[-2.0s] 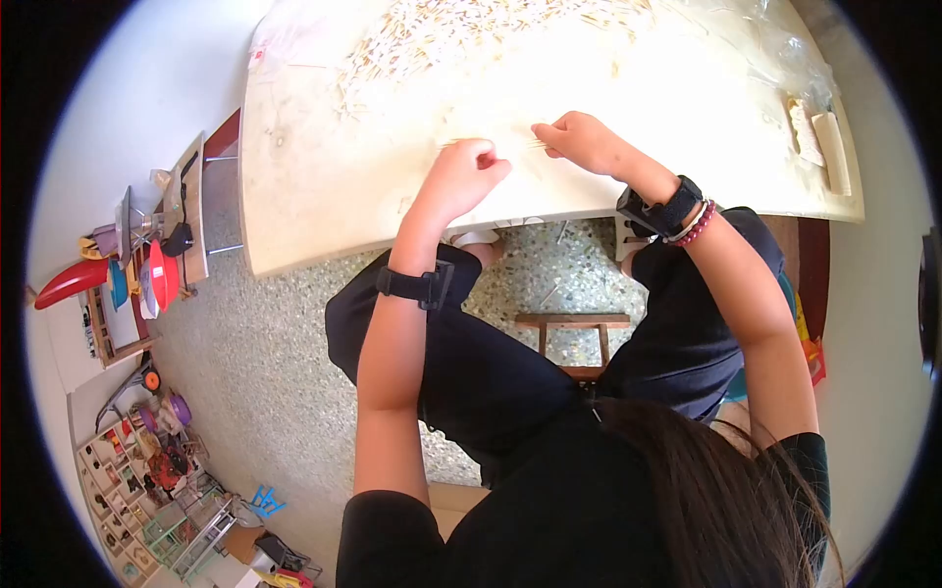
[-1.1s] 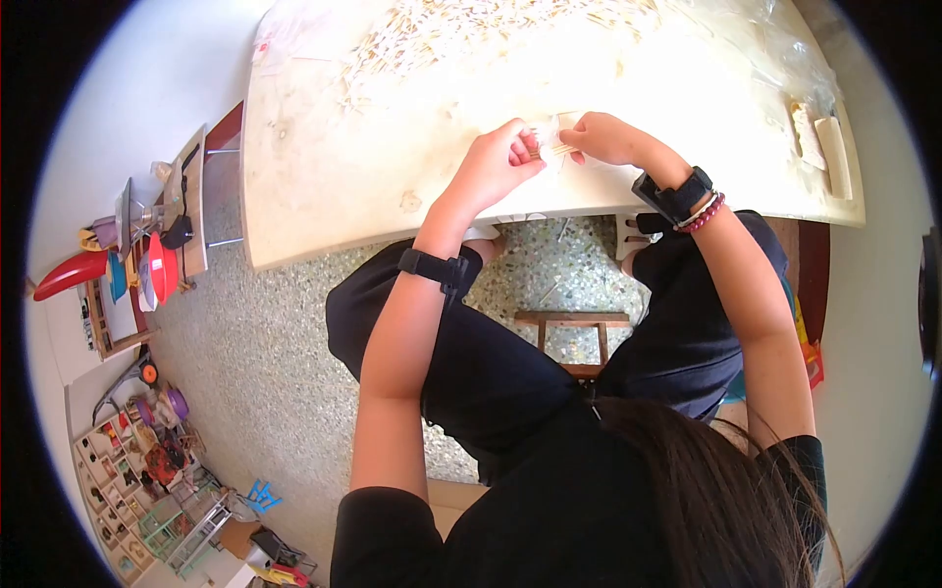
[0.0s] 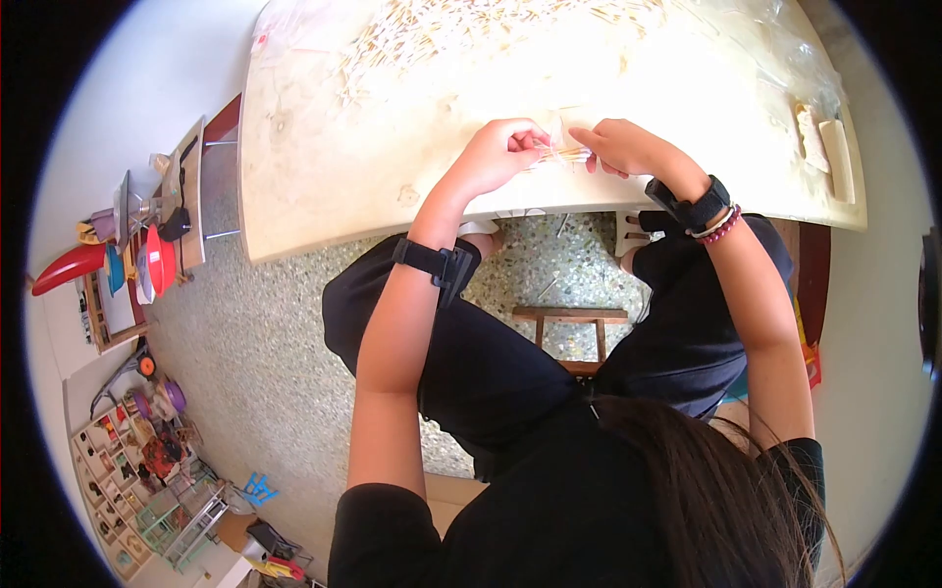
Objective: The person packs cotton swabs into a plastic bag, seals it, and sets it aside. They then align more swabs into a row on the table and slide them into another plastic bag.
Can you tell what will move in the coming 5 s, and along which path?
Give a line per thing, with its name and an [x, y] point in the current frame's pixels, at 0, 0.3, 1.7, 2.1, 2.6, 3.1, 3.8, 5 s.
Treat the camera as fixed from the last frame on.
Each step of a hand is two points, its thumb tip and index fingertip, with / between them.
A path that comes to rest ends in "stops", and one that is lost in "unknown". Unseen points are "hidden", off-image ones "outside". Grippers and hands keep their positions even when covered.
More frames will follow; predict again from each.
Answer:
small clear zip bag of cotton swabs: [548, 146] [546, 146] [524, 151] stops
small bundle of cotton swabs: [570, 151] [563, 152] [528, 156] [517, 157] hidden hidden hidden hidden
left hand: [539, 155]/[547, 147] [540, 157]/[547, 147] [510, 170]/[521, 146] [503, 171]/[512, 148] stops
right hand: [585, 150]/[591, 156] [584, 156]/[583, 153] [550, 154]/[559, 169] [533, 153]/[546, 165] [545, 168]/[552, 162] [544, 161]/[551, 170] [538, 165]/[546, 171] [545, 172]/[550, 169]

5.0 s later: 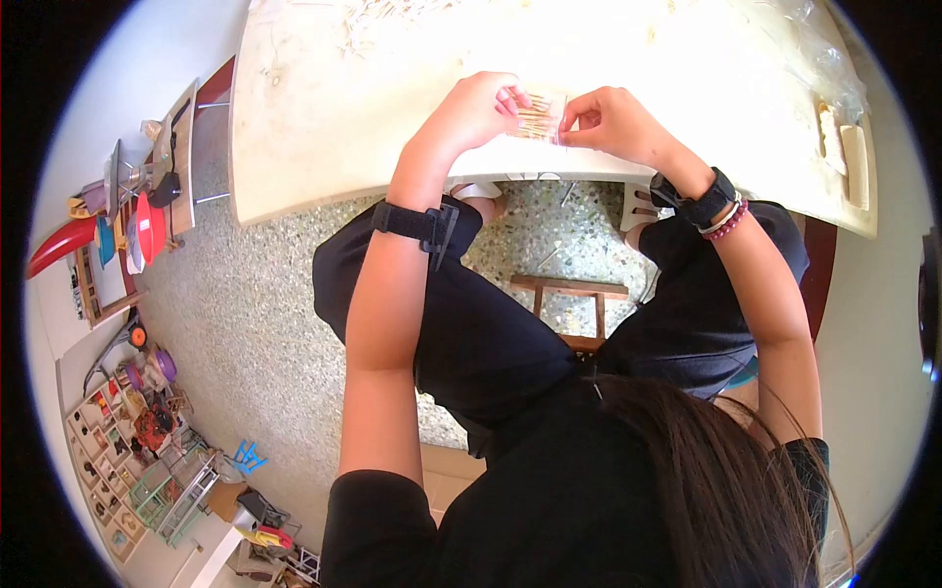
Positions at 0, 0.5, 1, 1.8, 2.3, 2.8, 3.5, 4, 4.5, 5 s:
small clear zip bag of cotton swabs: [536, 116] [536, 117] [536, 115] [530, 113] [488, 115] [447, 120] stops
bunch of wooden cotton swabs: hidden hidden hidden hidden hidden hidden [594, 33] [586, 38] [597, 63] [592, 69]
left hand: [516, 125]/[523, 108] [519, 123]/[524, 108] [518, 120]/[523, 105] [520, 123]/[520, 106] [555, 90]/[551, 67] [552, 108]/[586, 64] [521, 95]/[539, 66] [581, 80]/[568, 26] [598, 78]/[584, 45] [571, 98]/[545, 51]
right hand: [564, 135]/[569, 133] [563, 141]/[564, 142] [559, 127]/[560, 140] [554, 111]/[556, 114] [605, 81]/[607, 79] [622, 83]/[622, 80] [652, 39]/[665, 28] [626, 43]/[600, 28] [620, 66]/[597, 51] [642, 76]/[630, 66]

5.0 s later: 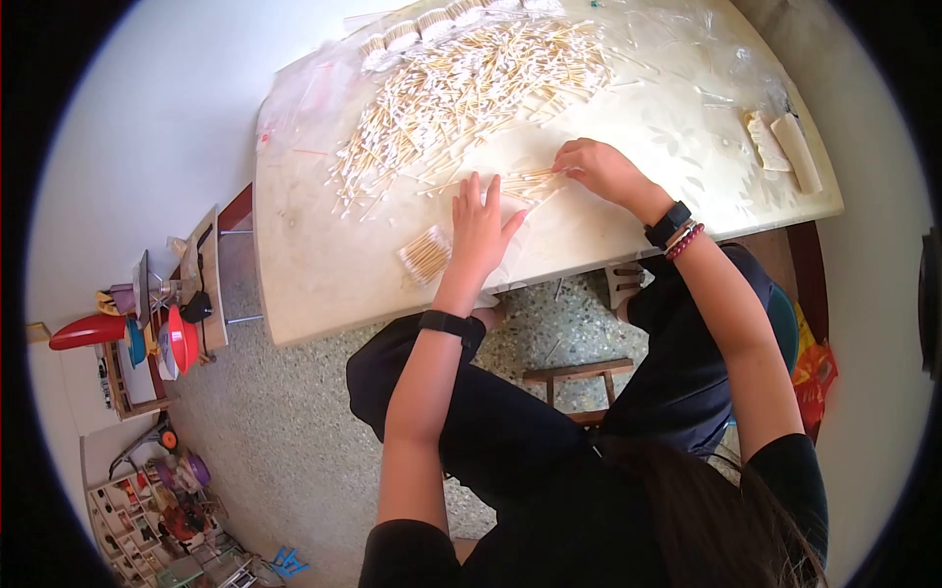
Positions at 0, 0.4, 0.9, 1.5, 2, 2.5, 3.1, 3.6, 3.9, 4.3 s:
bunch of wooden cotton swabs: [530, 185] [535, 192] [536, 192] [529, 198] [525, 205] stops
left hand: [521, 213]/[494, 179] [529, 214]/[508, 173] [530, 207]/[521, 177] [536, 223]/[517, 186] [551, 246]/[521, 200] [553, 273]/[526, 216] [550, 264]/[524, 211] [551, 256]/[521, 202] stops
right hand: [572, 176]/[560, 171] [564, 180]/[554, 177] [553, 189]/[534, 179] [567, 217]/[545, 180] [567, 245]/[544, 205] [562, 266]/[547, 222] [561, 255]/[549, 216] [561, 250]/[548, 209] [559, 252]/[547, 211] [546, 245]/[542, 202]

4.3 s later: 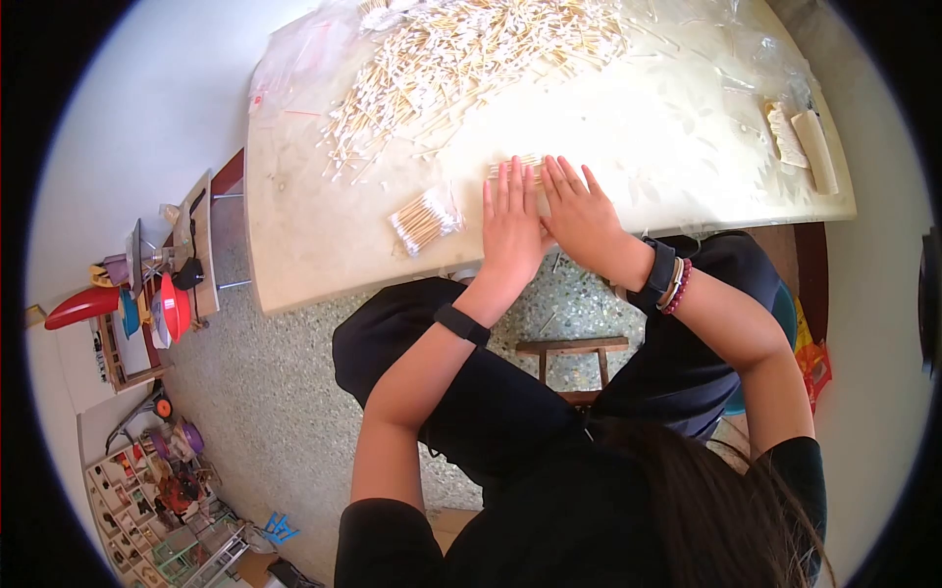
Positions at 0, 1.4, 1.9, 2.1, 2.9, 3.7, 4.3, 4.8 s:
left hand: [551, 224]/[526, 167] [553, 228]/[529, 163] [555, 225]/[528, 163] [546, 221]/[509, 159] [532, 201]/[499, 144] [543, 189]/[516, 135] [543, 202]/[512, 155] [552, 203]/[523, 155]
right hand: [548, 217]/[546, 171] [541, 220]/[546, 165] [539, 220]/[543, 162] [551, 199]/[565, 135] [535, 217]/[552, 146] [536, 227]/[545, 144] [546, 238]/[563, 161] [545, 243]/[552, 162]

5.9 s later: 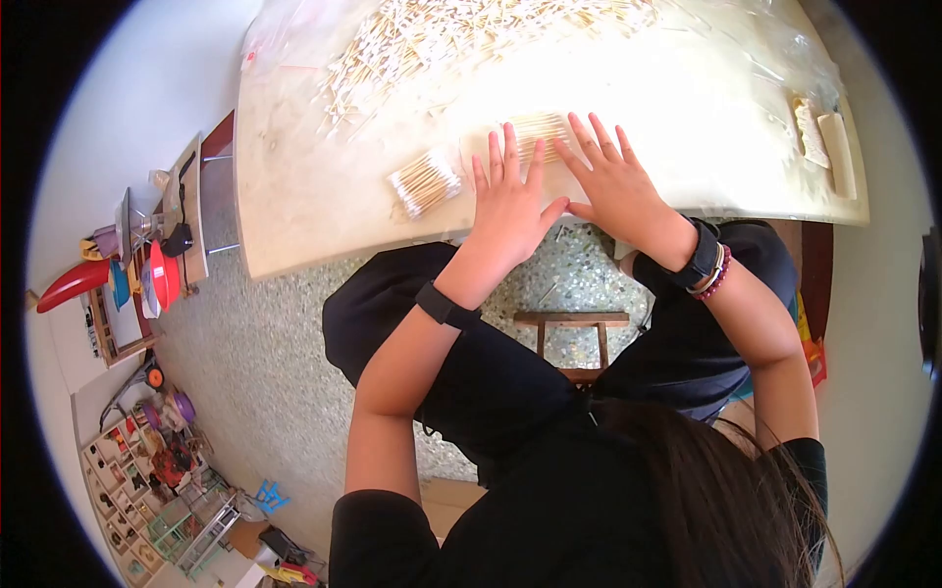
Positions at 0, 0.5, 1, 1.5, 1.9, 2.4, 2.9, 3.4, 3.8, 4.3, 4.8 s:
bunch of wooden cotton swabs: [539, 137] [538, 139] [537, 142] [543, 146] [543, 150] stops
left hand: [561, 200]/[538, 140] [556, 198]/[540, 145] [550, 180]/[530, 131] [546, 175]/[521, 129] [546, 177]/[496, 121] unknown
right hand: [567, 205]/[560, 141] [560, 170]/[556, 116] [555, 172]/[552, 119] [560, 168]/[557, 118] [565, 176]/[569, 116] [553, 207]/[572, 125] [550, 215]/[573, 130] [557, 197]/[578, 122] [558, 201]/[572, 125] [564, 172]/[550, 138] [561, 167]/[555, 153]

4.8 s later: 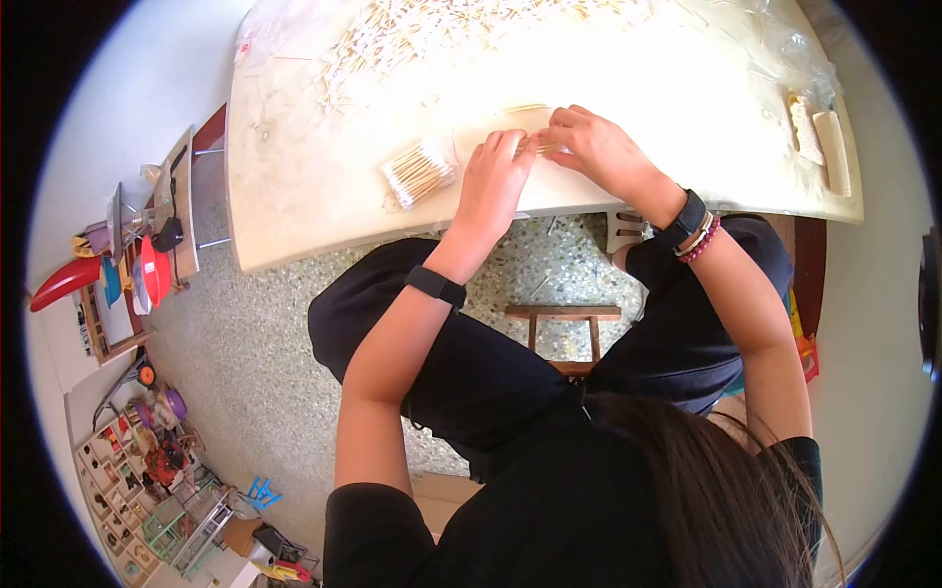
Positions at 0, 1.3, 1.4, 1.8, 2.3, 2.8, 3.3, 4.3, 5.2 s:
bunch of wooden cotton swabs: [539, 146] [541, 146] [539, 146] [542, 147] [549, 148] [551, 146] [536, 145] [533, 133] [538, 124]
left hand: [526, 165]/[533, 142] [535, 161]/[534, 149] [534, 162]/[535, 149] [527, 165]/[541, 145] [529, 165]/[541, 144] [531, 167]/[546, 144] [529, 167]/[545, 145] [520, 128]/[512, 160] [515, 119]/[517, 126]
right hand: [555, 157]/[550, 143] [561, 156]/[560, 143] [562, 152]/[558, 143] [561, 155]/[557, 143] [567, 156]/[563, 144] [575, 156]/[576, 142] [542, 136]/[556, 141] [533, 118]/[554, 151] [541, 100]/[554, 133]

